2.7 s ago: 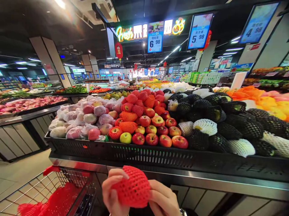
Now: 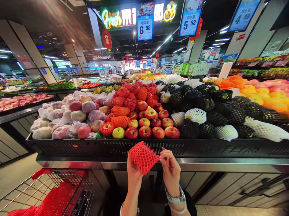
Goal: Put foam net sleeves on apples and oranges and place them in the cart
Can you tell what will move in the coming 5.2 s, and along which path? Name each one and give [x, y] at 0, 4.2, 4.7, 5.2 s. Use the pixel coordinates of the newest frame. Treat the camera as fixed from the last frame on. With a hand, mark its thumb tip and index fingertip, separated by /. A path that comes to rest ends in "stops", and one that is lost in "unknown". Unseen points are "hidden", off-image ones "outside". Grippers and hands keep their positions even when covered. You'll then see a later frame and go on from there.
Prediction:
red foam net sleeve: [144, 157] [154, 104] stops
red foam net sleeve: hidden [78, 171] [119, 134] [136, 98]
left hand: [149, 163]/[137, 150] [74, 169]/[72, 168] [116, 143]/[115, 140] [129, 100]/[131, 99]

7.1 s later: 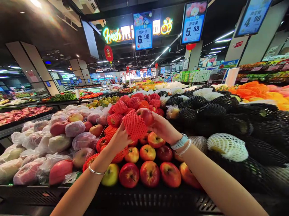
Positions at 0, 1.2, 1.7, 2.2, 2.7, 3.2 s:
red foam net sleeve: [135, 125] [135, 126] [139, 120] [137, 128] [140, 133] [154, 107]
red apple: [145, 117] [138, 125] [139, 121] [135, 124] [139, 131] [156, 108]
left hand: [130, 133]/[138, 132] [133, 132]/[130, 121] [131, 133]/[133, 127] [145, 141]/[129, 111] [143, 138]/[130, 118] [142, 135]/[120, 114]
right hand: [150, 113]/[145, 112] [141, 123]/[145, 122] [139, 127]/[142, 113] [136, 138]/[140, 107] [135, 149]/[131, 118] [151, 117]/[154, 98]

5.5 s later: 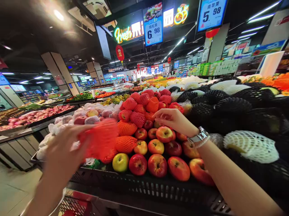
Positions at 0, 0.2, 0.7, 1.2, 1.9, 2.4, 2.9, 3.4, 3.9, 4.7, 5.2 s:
red foam net sleeve: [100, 140] [144, 116] [149, 114] [150, 117] [140, 107] [150, 118] [150, 118] [148, 117] [147, 120] [146, 113] [147, 116]
red-yellow apple: [164, 134] [164, 134] [164, 134] [164, 134] [161, 135] [167, 104] [160, 110] [153, 117] [148, 120] [145, 115] [147, 117]
left hand: [106, 128]/[110, 122] [143, 108]/[146, 105] [136, 112]/[138, 113] [142, 121]/[148, 122] [139, 117]/[131, 103] [144, 126]/[149, 121] [143, 126]/[150, 128] [143, 126]/[150, 118] [146, 123]/[148, 116] [145, 123]/[136, 112] [145, 125]/[139, 125]
right hand: [155, 119]/[153, 119] [156, 115]/[154, 113] [153, 119]/[151, 107] [152, 127]/[150, 105] [162, 143]/[160, 130] [171, 97]/[167, 99] [165, 102]/[158, 106] [158, 109]/[153, 109] [155, 111]/[154, 113] [155, 111]/[154, 106] [148, 126]/[147, 105]

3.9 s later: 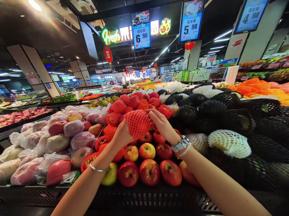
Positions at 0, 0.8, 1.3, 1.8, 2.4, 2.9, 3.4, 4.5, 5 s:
red foam net sleeve: [138, 124] [137, 117] [139, 120] [136, 118] [147, 114] [139, 118] [157, 106] [155, 111] [155, 111]
red-yellow apple: [139, 124] [136, 119] [139, 121] [137, 119] [147, 115] [139, 119] [157, 107] [155, 112] [155, 112]
left hand: [137, 127]/[139, 120] [136, 127]/[126, 116] [136, 129]/[130, 130] [134, 130]/[132, 128] [133, 127]/[124, 108] [143, 130]/[135, 111] [150, 113]/[154, 101] unknown
right hand: [146, 114]/[145, 116] [147, 114]/[145, 109] [140, 131]/[138, 108] [147, 123]/[135, 114] [138, 125]/[146, 103] [142, 136]/[145, 104] [170, 102]/[175, 91] [165, 104]/[164, 101] [166, 105]/[163, 106]

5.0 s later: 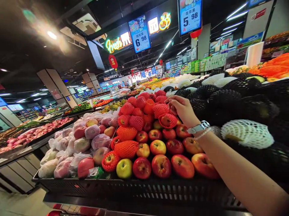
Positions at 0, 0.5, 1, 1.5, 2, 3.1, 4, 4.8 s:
red foam net sleeve: hidden [107, 146] [146, 117] [141, 127] [126, 115] [138, 121] [143, 127] [142, 123]
red-yellow apple: [158, 148] [158, 148] [158, 148] [158, 148] hidden [149, 115] [144, 127] [140, 126]
right hand: [170, 101]/[167, 103] [154, 117]/[152, 119] [154, 117]/[150, 113] [150, 132]/[142, 117] unknown

